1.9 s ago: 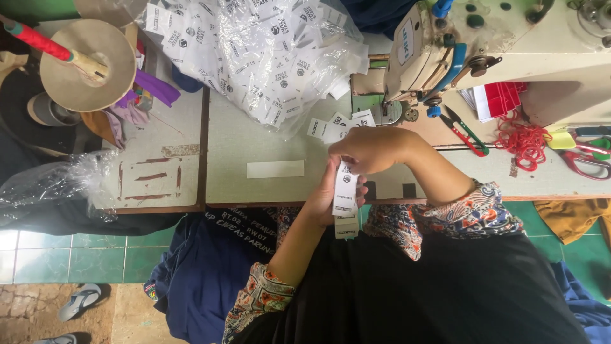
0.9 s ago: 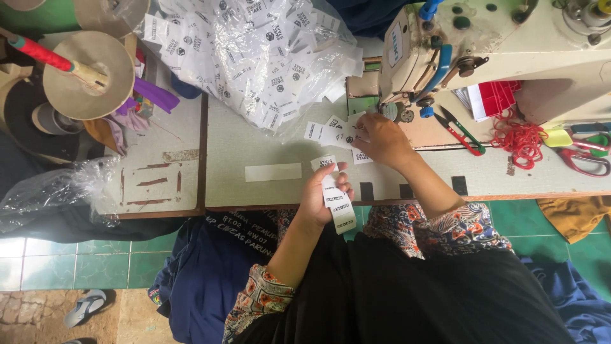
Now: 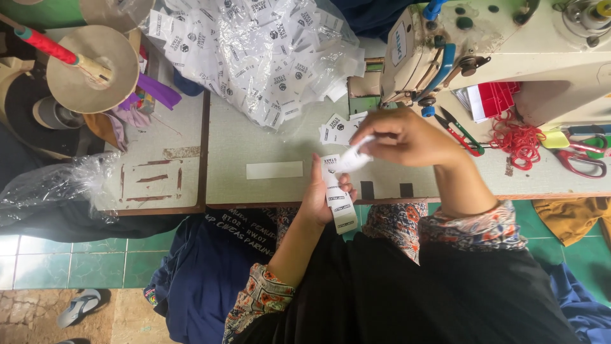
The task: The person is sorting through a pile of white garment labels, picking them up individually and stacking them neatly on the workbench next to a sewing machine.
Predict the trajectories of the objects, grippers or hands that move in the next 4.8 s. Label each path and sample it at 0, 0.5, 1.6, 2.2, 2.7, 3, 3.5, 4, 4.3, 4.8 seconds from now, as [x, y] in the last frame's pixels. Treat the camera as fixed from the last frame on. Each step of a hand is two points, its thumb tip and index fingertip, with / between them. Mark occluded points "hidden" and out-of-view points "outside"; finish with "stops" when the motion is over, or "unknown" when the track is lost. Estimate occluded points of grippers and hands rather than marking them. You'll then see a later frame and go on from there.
stack of white garment labels: [338, 196] [345, 204] [342, 199] [337, 192] [332, 189] [332, 188] [336, 192] [337, 191] [337, 191] [347, 213]
white garment label: [354, 156] [342, 188] [343, 198] hidden hidden hidden hidden hidden hidden hidden
white garment label: [339, 129] [339, 129] [339, 129] [346, 122] [339, 192] [340, 192] hidden hidden hidden hidden
white garment label: hidden hidden hidden [339, 130] [339, 130] [339, 130] [341, 130] [342, 130] [339, 127] [353, 188]
left hand: [314, 155]/[348, 165] [328, 158]/[356, 171] [337, 162]/[348, 168] [326, 160]/[335, 163] [325, 152]/[330, 152] [324, 158]/[328, 159] [328, 159]/[333, 162] [329, 159]/[335, 161] [325, 155]/[335, 161] [323, 158]/[366, 179]
right hand: [365, 146]/[356, 150] [339, 168]/[327, 155] [380, 133]/[377, 132] [351, 135]/[352, 118] [332, 188]/[330, 168] [330, 183]/[331, 164] [362, 135]/[363, 121] [359, 135]/[360, 130] [357, 131]/[358, 128] [365, 176]/[336, 168]

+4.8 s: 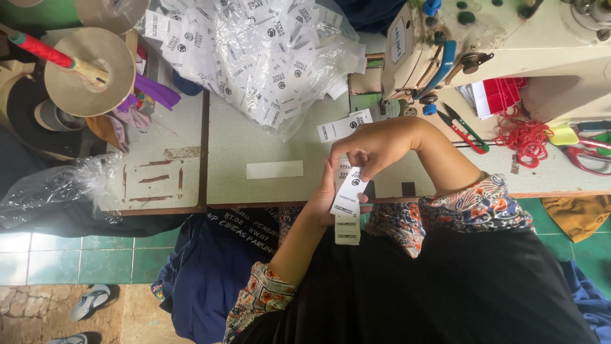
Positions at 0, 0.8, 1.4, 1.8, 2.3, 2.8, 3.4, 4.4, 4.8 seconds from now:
stack of white garment labels: [347, 212] [343, 195] [340, 195] [347, 212] [346, 199] [344, 199] [340, 195] [329, 175] [328, 175]
white garment label: [345, 126] [341, 126] [333, 142] [345, 189] [344, 189] hidden hidden hidden hidden
white garment label: [353, 143] [353, 143] [353, 143] [353, 143] [353, 143] [353, 143] [355, 130] [339, 140] [348, 136]
left hand: [323, 156]/[366, 178] [351, 174]/[351, 164] [329, 156]/[348, 162] [323, 158]/[362, 171] [355, 172]/[361, 169] [348, 168]/[354, 168] [337, 164]/[340, 164] [329, 142]/[321, 146] [326, 142]/[316, 152]
right hand: [364, 175]/[334, 167] [359, 126]/[357, 116] [355, 133]/[344, 134] [361, 172]/[345, 167] [326, 152]/[333, 158] [335, 138]/[343, 152] [359, 144]/[368, 136] [355, 152]/[349, 130] [359, 145]/[362, 133]

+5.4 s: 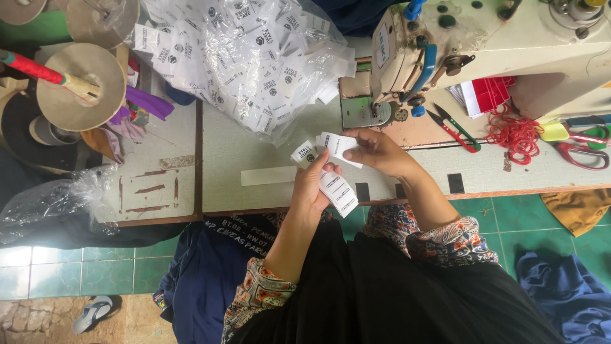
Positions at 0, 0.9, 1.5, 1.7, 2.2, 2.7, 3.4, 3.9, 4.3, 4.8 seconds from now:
stack of white garment labels: [328, 181] [327, 180] [340, 194] [346, 204] [332, 193] [331, 194] [327, 197] [307, 193] [313, 193] [321, 194]
white garment label: [341, 148] [341, 139] [336, 205] [334, 189] hidden hidden hidden hidden hidden hidden
white garment label: [320, 140] [320, 140] [320, 140] [320, 140] [336, 137] [332, 157] [311, 185] hidden hidden hidden
left hand: [330, 146]/[323, 153] [325, 147]/[319, 148] [331, 152]/[356, 157] [328, 157]/[362, 167] [330, 159]/[336, 161] [326, 159]/[333, 163] [317, 159]/[333, 164] [304, 162]/[308, 163] [309, 163]/[315, 163] [317, 163]/[322, 163]
right hand: [342, 157]/[338, 138] [358, 140]/[358, 134] [365, 167]/[346, 164] [345, 156]/[328, 146] [352, 129]/[362, 121] [347, 153]/[336, 132] [321, 161]/[307, 134] [271, 93]/[293, 42] [314, 90]/[315, 95] [322, 115]/[327, 87]

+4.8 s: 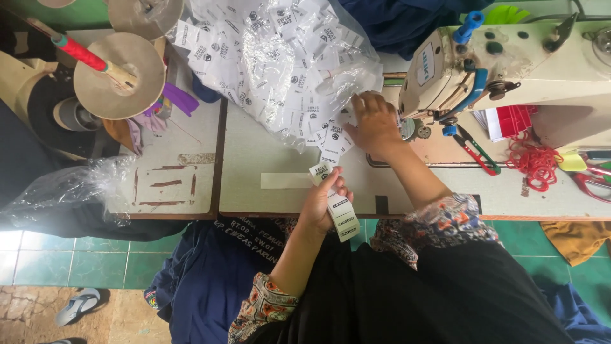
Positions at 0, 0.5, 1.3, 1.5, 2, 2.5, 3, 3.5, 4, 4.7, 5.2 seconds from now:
stack of white garment labels: [337, 203] [335, 201] [331, 200] [333, 201] [340, 202] [333, 201] [332, 202] [333, 197] [338, 195] [346, 199] [350, 204]
white garment label: hidden hidden hidden hidden hidden hidden hidden [351, 155] [356, 159] [351, 163] [345, 183]
left hand: [336, 172]/[341, 172] [336, 170]/[339, 171] [330, 169]/[332, 170] [333, 170]/[336, 171] [339, 171]/[344, 171] [329, 168]/[334, 169] [327, 169]/[331, 169] [340, 167]/[341, 165] [343, 166]/[342, 163] [358, 168]/[347, 165] [325, 157]/[354, 156]
right hand: [346, 125]/[353, 98] [343, 112]/[343, 116] [281, 109]/[297, 82] [316, 110]/[317, 110] [377, 132]/[372, 119] [362, 182]/[375, 168] [363, 178]/[362, 167] [362, 169]/[361, 171] [364, 161]/[357, 157] [355, 168]/[352, 144] [350, 176]/[353, 148]

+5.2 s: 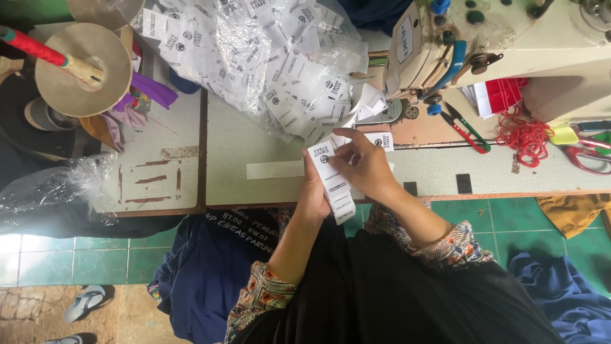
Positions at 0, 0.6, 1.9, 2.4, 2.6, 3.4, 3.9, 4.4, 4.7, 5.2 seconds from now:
stack of white garment labels: [336, 191] [331, 183] [351, 203] [347, 201] [348, 201] [334, 197] [337, 196] [342, 203] [338, 200] [323, 186]
white garment label: [368, 167] [368, 167] [356, 195] [346, 190] hidden hidden hidden hidden hidden hidden
white garment label: hidden hidden hidden hidden hidden [349, 153] [384, 176] [338, 188] [336, 191] hidden
left hand: [308, 145]/[339, 141] [320, 151]/[330, 152] [353, 163]/[366, 172] [355, 175]/[364, 172] [357, 176]/[365, 174] [331, 160]/[336, 163] [329, 155]/[340, 161] [321, 155]/[353, 162] [340, 168]/[347, 169] [323, 156]/[322, 155]
right hand: [334, 162]/[336, 133] [390, 159]/[391, 150] [363, 167]/[341, 151] [347, 159]/[338, 148] [340, 150]/[336, 149] [367, 154]/[360, 138] [390, 159]/[382, 163] [337, 167]/[330, 154] [365, 124]/[356, 114] [354, 132]/[352, 132]

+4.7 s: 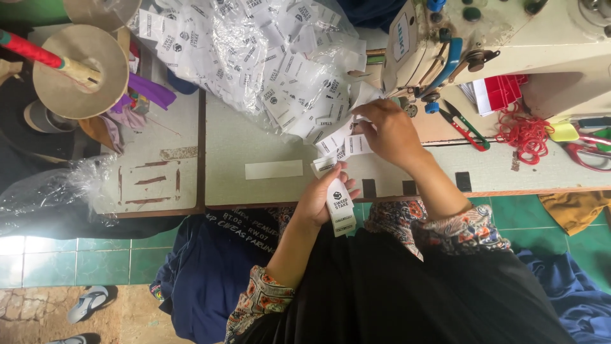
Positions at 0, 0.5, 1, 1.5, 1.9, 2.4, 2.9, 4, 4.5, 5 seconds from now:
stack of white garment labels: [337, 199] [322, 184] [323, 182] [335, 191] [342, 198] [343, 201] [343, 198] [347, 201] [341, 195] [333, 196]
white garment label: hidden hidden [347, 140] [367, 172] [344, 188] [342, 192] hidden hidden hidden hidden
white garment label: [358, 145] [358, 145] [358, 145] [358, 145] [358, 145] [358, 145] [372, 146] [351, 187] [339, 187] hidden
left hand: [340, 166]/[346, 167] [322, 155]/[321, 154] [331, 156]/[322, 150] [321, 151]/[345, 154] [349, 165]/[358, 168] [351, 170]/[357, 174] [345, 162]/[351, 163] [343, 163]/[360, 175] [341, 166]/[346, 162] [327, 160]/[335, 161]
right hand: [364, 122]/[355, 112] [353, 130]/[351, 130] [349, 140]/[341, 134] [376, 167]/[366, 167] [349, 159]/[337, 150] [344, 156]/[332, 162] [388, 145]/[395, 136] [346, 163]/[334, 155] [361, 137]/[361, 136] [360, 130]/[360, 131]

